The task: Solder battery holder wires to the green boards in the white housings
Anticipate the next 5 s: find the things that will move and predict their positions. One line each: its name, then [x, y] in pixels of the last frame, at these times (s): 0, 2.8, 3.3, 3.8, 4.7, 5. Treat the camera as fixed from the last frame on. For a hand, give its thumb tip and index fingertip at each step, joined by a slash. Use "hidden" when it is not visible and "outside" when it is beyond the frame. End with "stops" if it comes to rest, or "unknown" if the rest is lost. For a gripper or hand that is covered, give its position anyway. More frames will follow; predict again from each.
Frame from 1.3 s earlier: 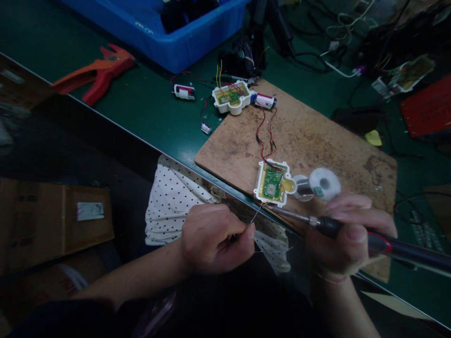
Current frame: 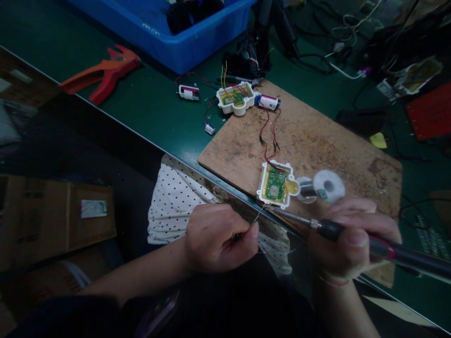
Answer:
black and red soldering iron: [363, 240] outside outside outside outside outside
left hand: [253, 223]/[247, 238] [223, 211]/[230, 204] [216, 204]/[221, 198] [218, 206]/[223, 200] [282, 188]/[290, 186] [301, 184]/[305, 176]
right hand: [348, 231]/[337, 225] outside outside outside outside outside

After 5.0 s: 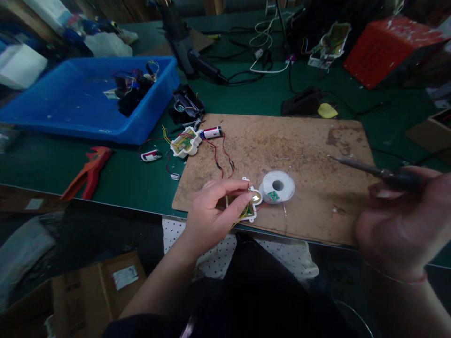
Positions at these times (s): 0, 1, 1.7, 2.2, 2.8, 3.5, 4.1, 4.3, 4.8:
black and red soldering iron: [416, 182] [371, 191] [375, 194] [359, 198] [353, 199] [366, 199] [355, 201] stops
white housing with green board: [245, 203] [247, 207] [250, 213] [251, 214] stops
left hand: [248, 197]/[249, 188] [266, 202]/[267, 206] [267, 202]/[267, 208] stops
right hand: outside/[401, 176] [380, 176]/[345, 185] [397, 175]/[363, 191] [359, 183]/[353, 198] [347, 184]/[345, 197] [371, 185]/[362, 200] [354, 188]/[351, 200] [352, 188]/[349, 199] [347, 187]/[347, 199]

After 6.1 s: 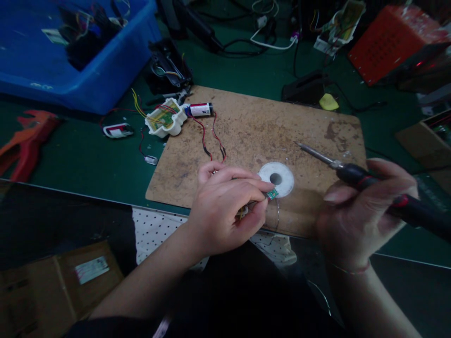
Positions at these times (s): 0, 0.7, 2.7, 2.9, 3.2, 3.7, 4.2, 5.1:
black and red soldering iron: [377, 190] [327, 185] [310, 184] [312, 183] [309, 183] [309, 185] [312, 184] [312, 187]
white housing with green board: [243, 210] [229, 198] [216, 218] stops
left hand: [262, 199]/[262, 207] [220, 187]/[225, 183] unknown
right hand: [387, 171]/[358, 167] [271, 198]/[313, 146] [275, 202]/[309, 148] [277, 199]/[309, 146] stops

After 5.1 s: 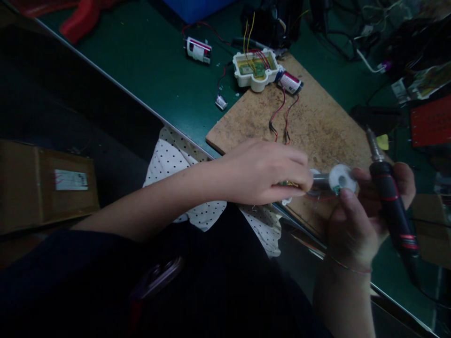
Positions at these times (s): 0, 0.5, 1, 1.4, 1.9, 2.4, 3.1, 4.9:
black and red soldering iron: [391, 201] [390, 200] [399, 201] [402, 203] [410, 206] [438, 224] [428, 223] outside
small green circuit board: [337, 190] [335, 190] [336, 189] [349, 190] [348, 192] [346, 192] stops
left hand: [298, 189]/[301, 193] [313, 173]/[317, 177] [333, 189]/[330, 192] [345, 186]/[338, 190] [337, 193]/[335, 198] [334, 192]/[332, 198] stops
right hand: [334, 197]/[402, 168] [332, 197]/[402, 168] [338, 193]/[403, 169] [342, 194]/[401, 168] [349, 193]/[410, 171] outside/[425, 213] [439, 214]/[416, 218] [423, 199]/[416, 197]

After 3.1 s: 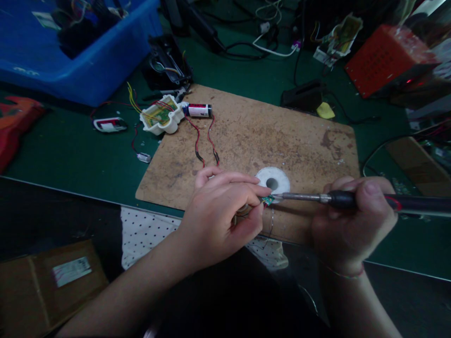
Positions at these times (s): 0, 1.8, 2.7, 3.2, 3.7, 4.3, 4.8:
black and red soldering iron: [361, 200] [390, 203] [322, 199] stops
left hand: [259, 205]/[256, 213] [258, 206]/[256, 213] [208, 231]/[224, 227] [205, 233]/[224, 232] [237, 205]/[237, 191] [257, 200]/[255, 209] [258, 201]/[259, 209]
right hand: [365, 186]/[350, 197] [337, 179]/[338, 175] [269, 203]/[306, 159] stops

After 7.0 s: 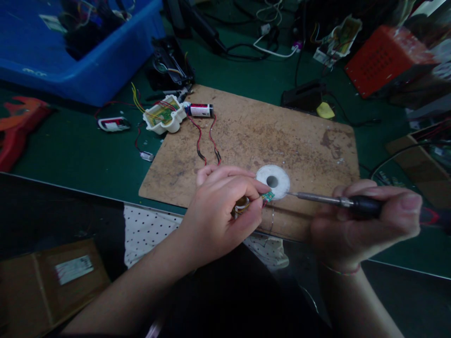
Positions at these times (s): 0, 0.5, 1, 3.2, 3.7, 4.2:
black and red soldering iron: [384, 209] [395, 207] outside [384, 67] stops
white housing with green board: [240, 206] [240, 206] [240, 206] hidden [236, 179] [251, 170]
small green circuit board: [268, 196] [270, 196] [270, 196] hidden [238, 134] [267, 141]
small dark component: hidden hidden hidden hidden outside [327, 85]
right hand: [407, 196]/[365, 203] [412, 191]/[367, 199] outside/[439, 85] outside outside [341, 82]/[333, 82]

